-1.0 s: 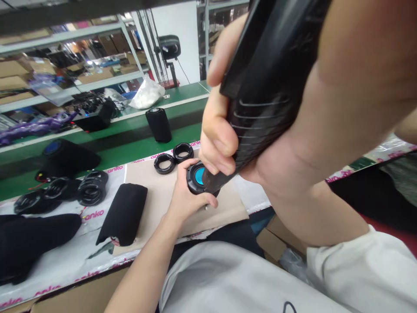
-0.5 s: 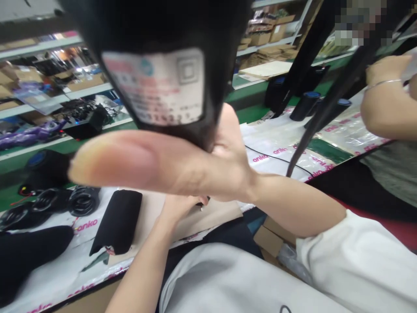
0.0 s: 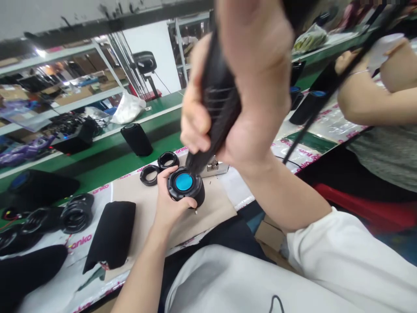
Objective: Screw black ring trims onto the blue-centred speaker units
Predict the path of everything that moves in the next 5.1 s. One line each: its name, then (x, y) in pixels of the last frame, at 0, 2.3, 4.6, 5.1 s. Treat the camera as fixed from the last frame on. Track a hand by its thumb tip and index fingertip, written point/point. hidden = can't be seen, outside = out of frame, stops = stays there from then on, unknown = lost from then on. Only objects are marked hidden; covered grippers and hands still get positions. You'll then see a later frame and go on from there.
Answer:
black corded electric screwdriver: (220, 96) hidden hidden (264, 74)
black blue-centred speaker: (187, 187) (193, 183) (105, 155) (105, 155)

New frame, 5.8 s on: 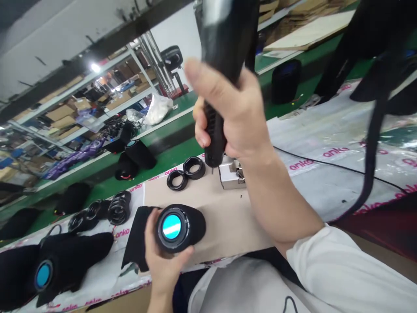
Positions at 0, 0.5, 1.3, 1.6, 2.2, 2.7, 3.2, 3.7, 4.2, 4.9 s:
black corded electric screwdriver: (220, 65) (166, 167) (169, 180) (173, 172) (183, 211) (220, 203) (222, 233) (219, 227) (232, 224) (213, 233)
black blue-centred speaker: (179, 228) (185, 228) (184, 234) (186, 229) (175, 235) (188, 240) (189, 242) (192, 236) (189, 242) (192, 238)
black ring trim: (177, 179) (177, 179) hidden hidden (169, 215) (202, 204) (197, 232) (197, 229) (197, 227) (195, 234)
left hand: (189, 237)/(151, 211) (201, 240)/(171, 216) (201, 246)/(165, 221) (202, 241)/(165, 218) (188, 249)/(152, 211) (204, 265)/(168, 205) (211, 268)/(192, 213) (215, 266)/(178, 202) (220, 266)/(164, 209) (220, 268)/(176, 204)
right hand: (175, 41)/(198, 92) (145, 182)/(161, 165) (169, 188)/(172, 178) (169, 192)/(170, 176) (173, 251)/(172, 219) (202, 244)/(205, 216) (204, 276)/(203, 233) (201, 255)/(182, 212) (196, 268)/(196, 209) (201, 262)/(190, 219)

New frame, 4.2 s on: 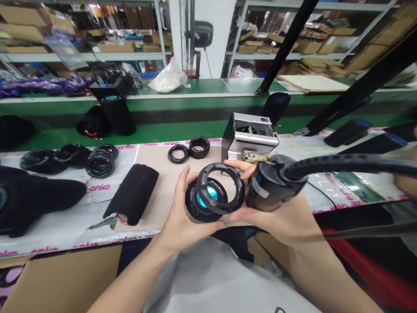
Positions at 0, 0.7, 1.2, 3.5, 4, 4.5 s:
black corded electric screwdriver: (272, 184) (234, 196) (308, 156) hidden hidden (391, 99)
black blue-centred speaker: (204, 201) (204, 199) (206, 198) (225, 185) stops
black ring trim: (220, 188) (206, 197) (206, 197) (223, 185) stops
left hand: (225, 225)/(186, 166) (225, 226)/(195, 166) (224, 222)/(203, 176) (240, 202)/(223, 164) (241, 203)/(223, 165) (239, 205)/(222, 165)
right hand: (221, 216)/(229, 171) (213, 218)/(212, 181) (279, 170)/(278, 150) unknown

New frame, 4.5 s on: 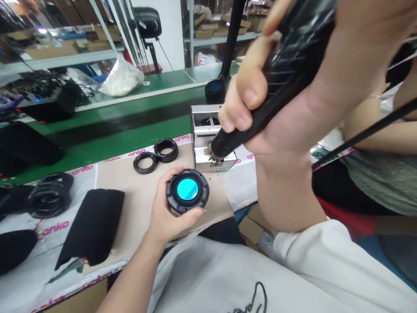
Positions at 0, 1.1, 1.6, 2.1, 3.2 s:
black corded electric screwdriver: (283, 74) hidden hidden hidden (232, 104)
black blue-centred speaker: (188, 191) (185, 192) (185, 199) (185, 192) (186, 191)
left hand: (205, 209)/(181, 170) (203, 223)/(180, 168) (204, 209)/(190, 189) (199, 210)/(183, 173) (200, 210)/(180, 170)

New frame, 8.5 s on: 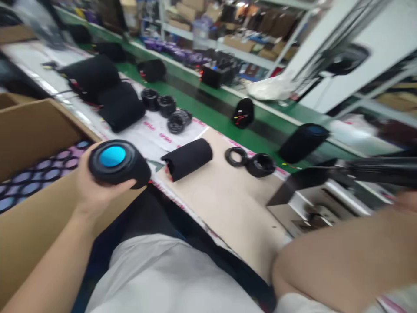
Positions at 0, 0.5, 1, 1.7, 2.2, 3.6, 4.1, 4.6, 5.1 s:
black corded electric screwdriver: hidden outside (240, 139) (276, 211) (257, 221) (262, 211) (270, 205) (292, 198) (295, 203)
black blue-centred speaker: (119, 163) (177, 204) (218, 194) (212, 192) (206, 189) (226, 193) (226, 190) (240, 197) (240, 196)
black ring trim: (236, 156) (236, 156) (233, 156) (248, 216) (245, 217) (254, 205) (251, 200) (247, 193) (248, 196)
left hand: (141, 181)/(105, 144) (189, 228)/(178, 168) (221, 214)/(214, 169) (218, 212)/(211, 168) (207, 206)/(206, 163) (230, 218)/(225, 166) (230, 220)/(238, 165) (236, 224)/(233, 162) (240, 223)/(251, 173)

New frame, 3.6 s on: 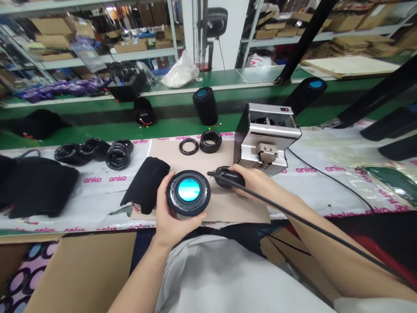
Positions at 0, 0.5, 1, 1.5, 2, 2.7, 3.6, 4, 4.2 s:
black corded electric screwdriver: (229, 178) (211, 185) (223, 165) (228, 167) (232, 169) (226, 178) (231, 173) stops
black blue-centred speaker: (188, 193) (188, 190) (197, 190) (199, 188) stops
black ring trim: (222, 178) (213, 181) (196, 185) (200, 186) stops
left hand: (205, 210)/(172, 173) (206, 211)/(183, 163) (210, 212)/(172, 168) (212, 208)/(196, 163) (214, 212)/(186, 154) (219, 219)/(187, 154) (216, 207)/(201, 164) (211, 209)/(206, 164) (206, 211)/(203, 164)
right hand: (235, 185)/(227, 175) (217, 200)/(209, 176) (209, 199)/(208, 172) unknown

